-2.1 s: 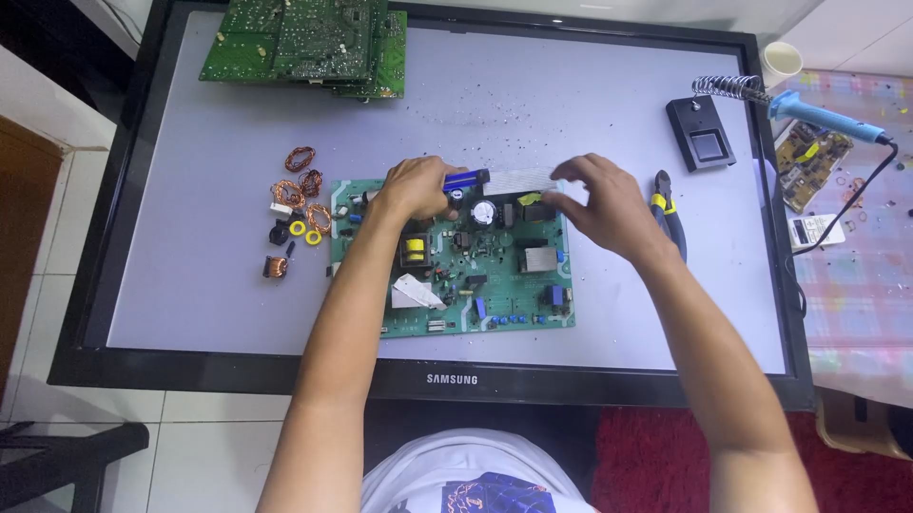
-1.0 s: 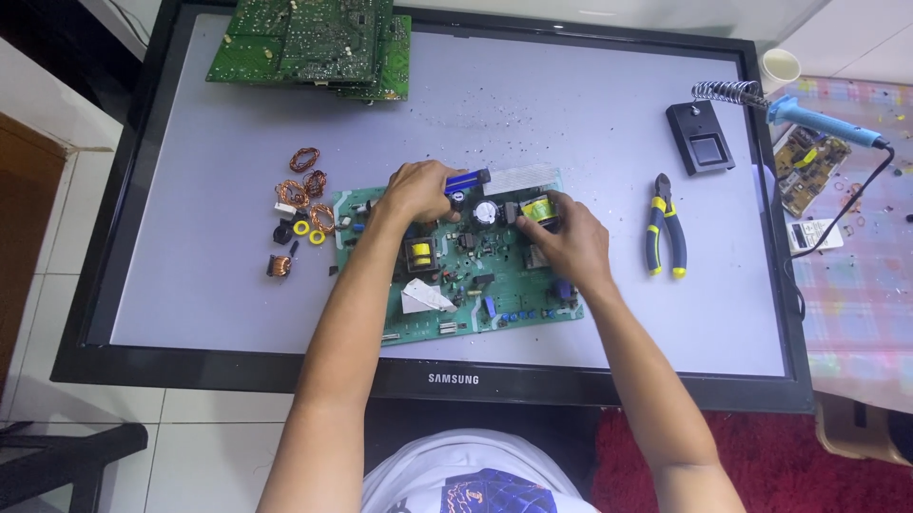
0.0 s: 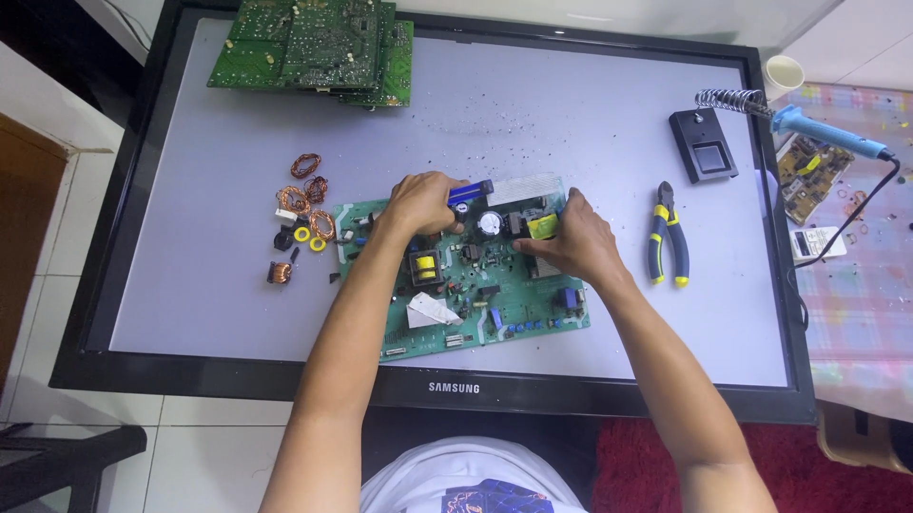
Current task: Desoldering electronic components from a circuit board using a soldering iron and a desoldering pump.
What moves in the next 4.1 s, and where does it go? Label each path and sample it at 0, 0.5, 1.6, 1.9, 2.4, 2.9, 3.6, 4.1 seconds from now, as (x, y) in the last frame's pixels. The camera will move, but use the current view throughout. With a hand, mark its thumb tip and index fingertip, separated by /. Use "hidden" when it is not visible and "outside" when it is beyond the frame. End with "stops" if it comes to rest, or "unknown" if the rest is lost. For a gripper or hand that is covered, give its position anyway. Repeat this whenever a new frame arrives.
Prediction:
yellow-taped transformer: (542, 227) (549, 221) (544, 227) (545, 213) stops
right hand: (516, 246)/(572, 199) (538, 243)/(560, 201) (526, 246)/(563, 217) (526, 230)/(555, 199) (538, 235)/(537, 194) (544, 227)/(543, 209) (539, 223)/(550, 209) (519, 222)/(561, 187)

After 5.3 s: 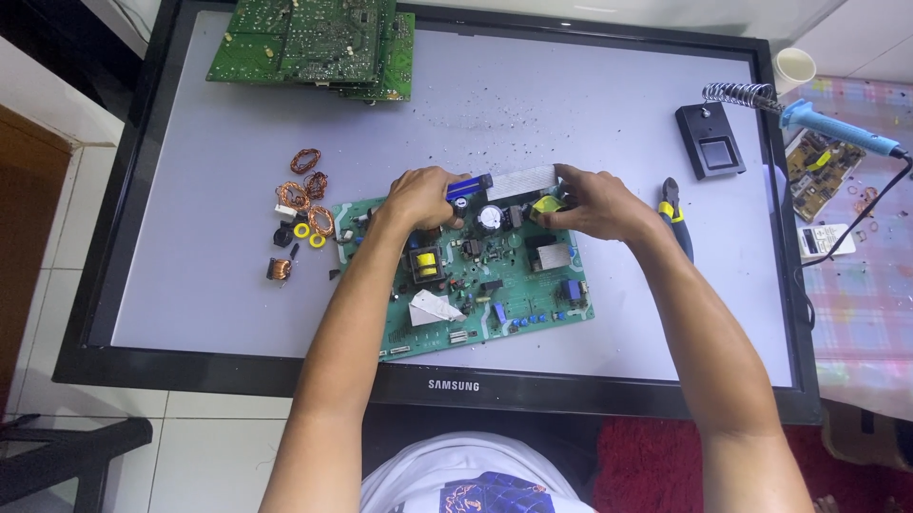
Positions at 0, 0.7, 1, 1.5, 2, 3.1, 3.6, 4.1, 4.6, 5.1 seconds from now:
right hand: (534, 223)/(557, 174) (529, 229)/(572, 218) (523, 233)/(565, 227) (540, 223)/(548, 191) (547, 222)/(552, 197) (529, 210)/(555, 198) (529, 212)/(554, 196) (527, 231)/(555, 218) (518, 196)/(551, 186) (536, 242)/(563, 219)

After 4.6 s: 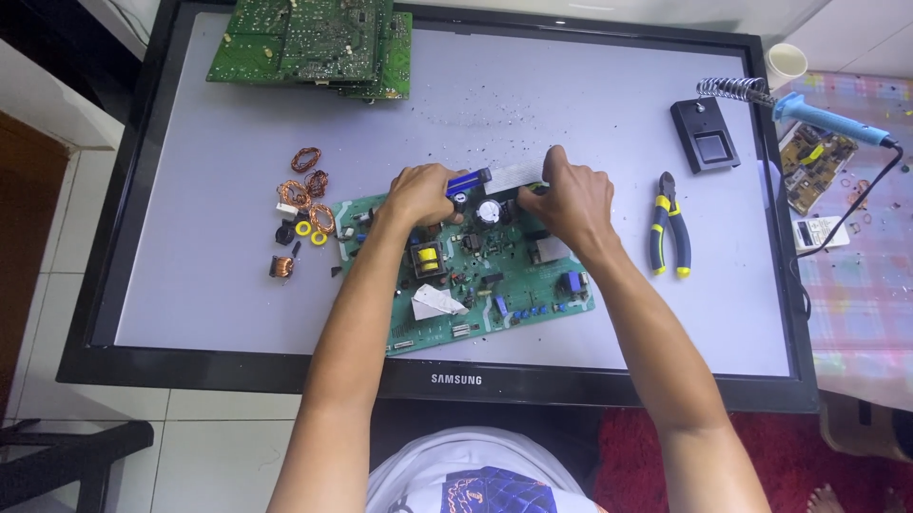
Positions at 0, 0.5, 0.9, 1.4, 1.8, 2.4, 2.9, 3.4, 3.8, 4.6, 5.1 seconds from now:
yellow-taped transformer: (538, 191) (546, 215) (542, 194) (542, 208) (536, 213) (547, 206) (554, 214) (536, 210) (575, 188) (624, 182) (632, 186)
right hand: (517, 190)/(550, 180) (536, 235)/(562, 213) (524, 192)/(552, 187) (572, 229)/(586, 209) (531, 226)/(557, 191) (545, 229)/(559, 195) (549, 236)/(553, 201) (527, 230)/(547, 204) (570, 198)/(594, 179) (627, 192)/(617, 190) (585, 231)/(588, 232)

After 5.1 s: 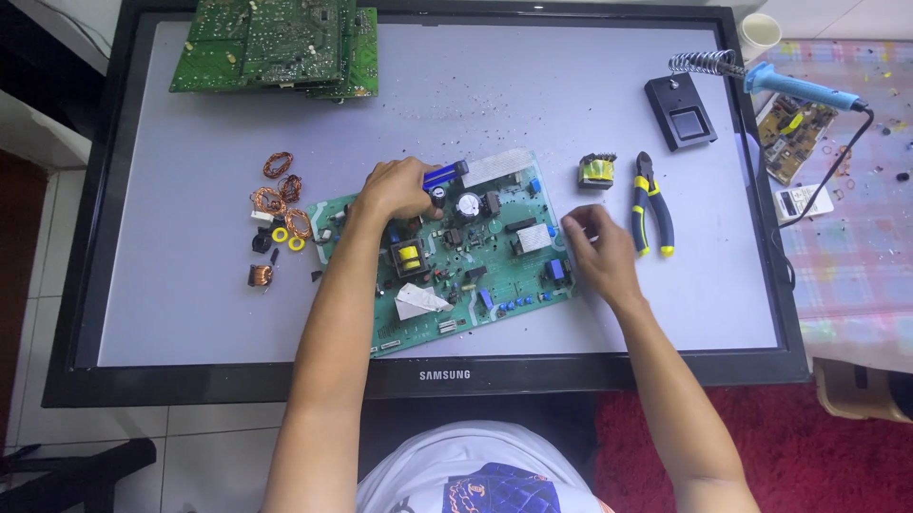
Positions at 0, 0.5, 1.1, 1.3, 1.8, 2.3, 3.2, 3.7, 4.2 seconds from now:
large green circuit board with heatsinks: (445, 252) (444, 252) (438, 184) (448, 152) (445, 122) (447, 108) (456, 144) (455, 181) (455, 192)
blue and silver desoldering pump: (434, 178) (437, 177) (437, 143) (430, 126) (427, 101) (429, 86) (425, 178) (425, 249) (430, 272)
left hand: (440, 218)/(442, 177) (441, 215)/(442, 175) (421, 138)/(463, 89) (413, 109)/(472, 58) (389, 81)/(448, 18) (402, 68)/(443, 44) (449, 150)/(464, 157) (456, 228)/(458, 234) (461, 251)/(460, 260)
right hand: (565, 217)/(569, 217) (554, 219)/(554, 218) (588, 182)/(584, 200) (602, 166)/(596, 181) (597, 122)/(589, 131) (589, 119)/(581, 117) (615, 148)/(576, 139) (579, 205)/(574, 166) (574, 218)/(569, 179)

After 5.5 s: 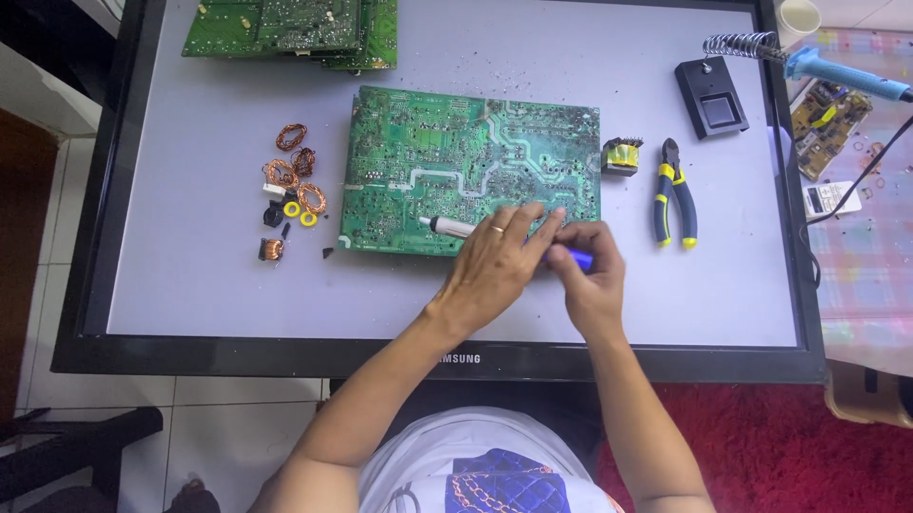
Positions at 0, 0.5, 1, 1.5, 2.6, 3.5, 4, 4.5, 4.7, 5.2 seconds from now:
large green circuit board with heatsinks: (474, 174) (474, 174) (474, 176) (491, 189) (494, 171) (507, 98) stops
blue and silver desoldering pump: (508, 242) (636, 165) (605, 175) (624, 179) (670, 138) (746, 42) (740, 36) (734, 39) stops
left hand: (529, 242)/(559, 214) (349, 174)/(316, 146) (363, 173)/(347, 157) (377, 192)/(358, 173) (369, 196)/(384, 173) (395, 30)/(338, 51) (381, 20)/(345, 17) (453, 130)/(325, 37) (483, 134)/(349, 60) (495, 120)/(358, 51)
right hand: (551, 246)/(562, 235) (614, 210)/(641, 186) (584, 203)/(591, 196) (604, 210)/(608, 206) (646, 172)/(639, 187) (698, 51)/(695, 71) (702, 33)/(696, 66) (699, 37)/(697, 60) (698, 42)/(695, 61) (703, 45)/(699, 75)

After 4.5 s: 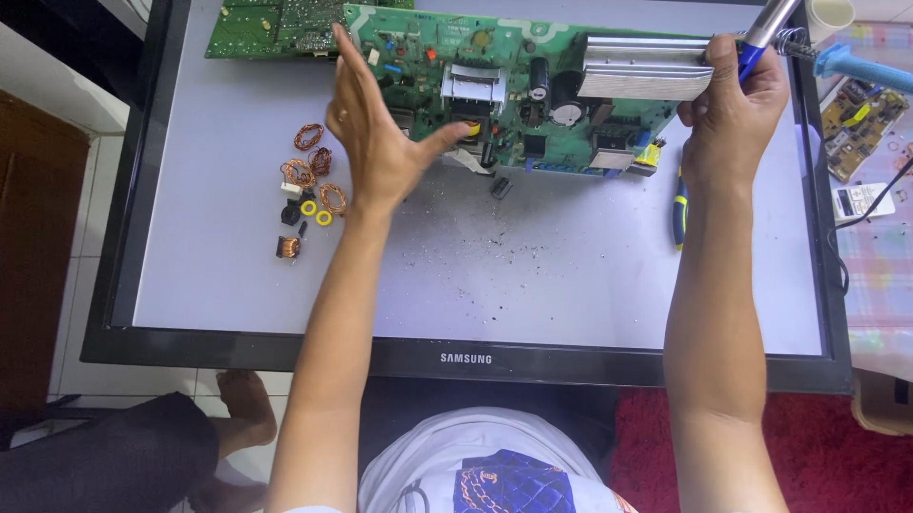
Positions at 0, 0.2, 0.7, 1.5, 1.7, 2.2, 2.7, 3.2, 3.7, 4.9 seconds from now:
large green circuit board with heatsinks: (525, 94) (524, 96) (525, 95) (524, 95) (525, 98) (524, 101) (525, 104) (527, 102) (527, 116) (513, 186)
blue and silver desoldering pump: (759, 37) (758, 40) (760, 44) (758, 44) (761, 44) (761, 49) (761, 50) (762, 45) (770, 56) (667, 216)
left hand: (466, 132)/(340, 39) (497, 135)/(363, 62) (509, 121)/(373, 53) (443, 128)/(321, 53) (456, 137)/(349, 60) (457, 136)/(351, 69) (500, 135)/(355, 82) (493, 129)/(369, 68) (288, 72)/(343, 74) (400, 213)/(385, 170)
right hand: (722, 36)/(719, 59) (720, 41)/(717, 60) (725, 44)/(720, 75) (726, 45)/(718, 67) (724, 46)/(718, 67) (725, 49)/(718, 75) (723, 50)/(719, 73) (724, 45)/(721, 74) (732, 64)/(727, 81) (642, 241)/(636, 234)

